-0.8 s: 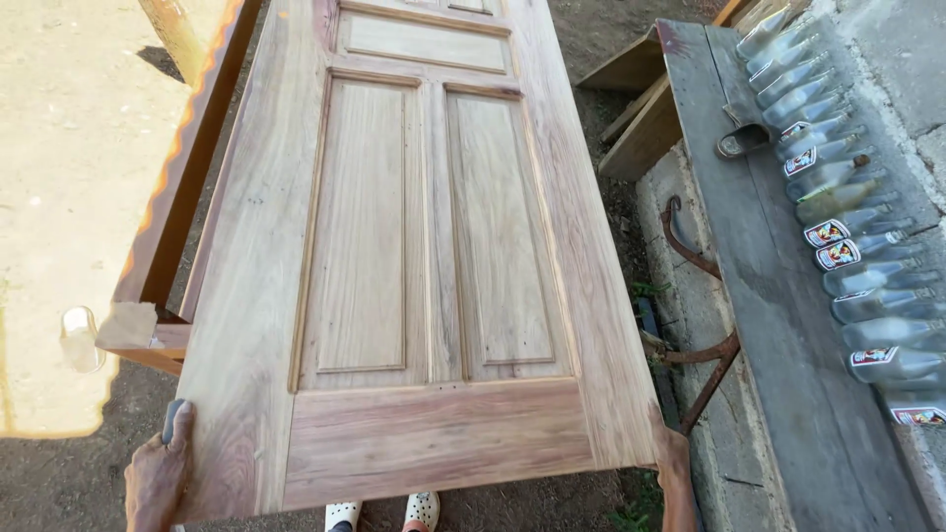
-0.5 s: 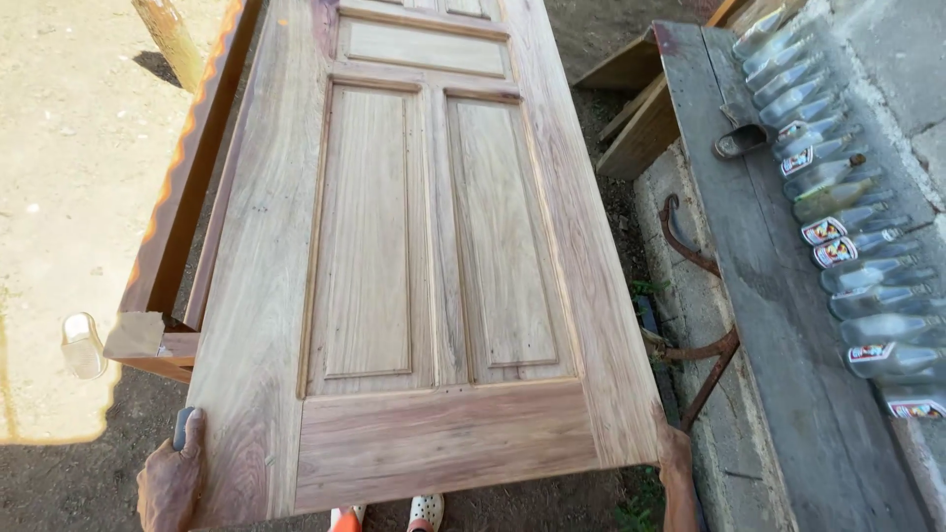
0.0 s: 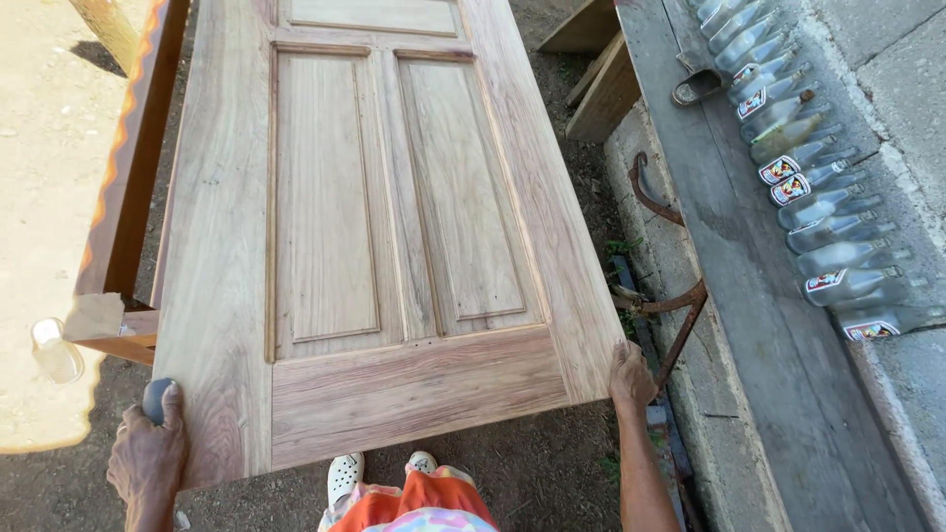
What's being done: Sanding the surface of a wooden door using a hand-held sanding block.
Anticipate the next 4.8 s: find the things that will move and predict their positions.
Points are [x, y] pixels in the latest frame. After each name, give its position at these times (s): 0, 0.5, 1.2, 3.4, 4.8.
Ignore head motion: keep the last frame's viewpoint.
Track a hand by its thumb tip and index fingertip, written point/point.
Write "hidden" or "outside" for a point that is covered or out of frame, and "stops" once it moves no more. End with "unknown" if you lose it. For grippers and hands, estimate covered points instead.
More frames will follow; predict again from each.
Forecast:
dark gray sanding block: [158, 399] [192, 435] [201, 398] [352, 143] [353, 138]
paneled wooden door: [396, 166] [403, 159] [446, 146] [479, 41] [479, 41]
left hand: [173, 394]/[142, 420] [213, 429]/[145, 424] [222, 390]/[161, 371] [370, 144]/[331, 126] [372, 141]/[331, 126]
right hand: [617, 345]/[631, 341] [615, 317]/[618, 335] [596, 245]/[578, 259] [606, 232]/[635, 226] [598, 216]/[633, 211]

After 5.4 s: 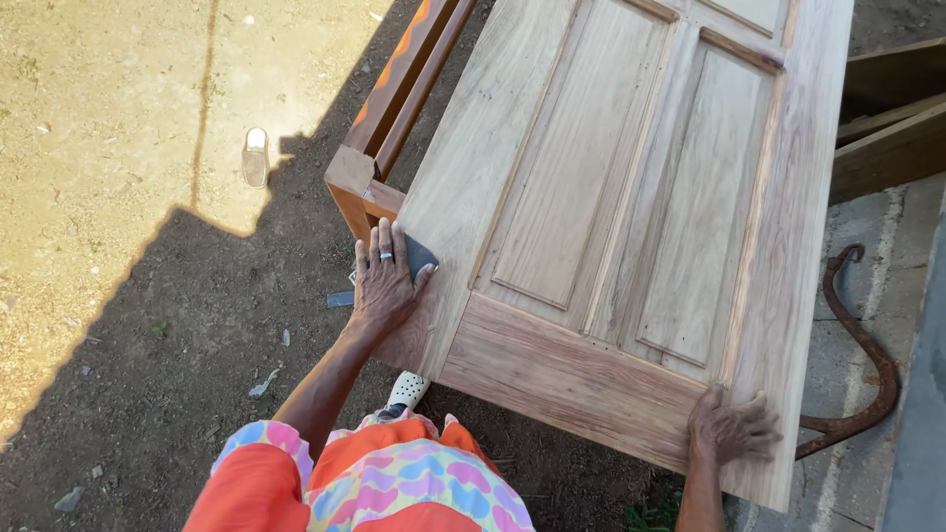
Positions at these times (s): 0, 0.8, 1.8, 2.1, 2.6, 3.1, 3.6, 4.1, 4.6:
dark gray sanding block: [412, 257] [452, 104] [433, 220] [436, 170] [350, 381] [365, 277] [381, 176] [413, 342] [438, 181]
left hand: [432, 265]/[393, 224] [466, 106]/[428, 97] [448, 232]/[422, 183] [450, 180]/[428, 138] [378, 383]/[342, 334] [388, 280]/[340, 238] [404, 175]/[356, 149] [438, 348]/[391, 301] [467, 182]/[416, 153]
right hand: [718, 382]/[770, 394] [708, 393]/[757, 406] [702, 391]/[749, 399] [695, 397]/[746, 403] [690, 388]/[740, 392] [694, 391]/[747, 393] [696, 382]/[748, 384] [693, 363]/[744, 369] unknown

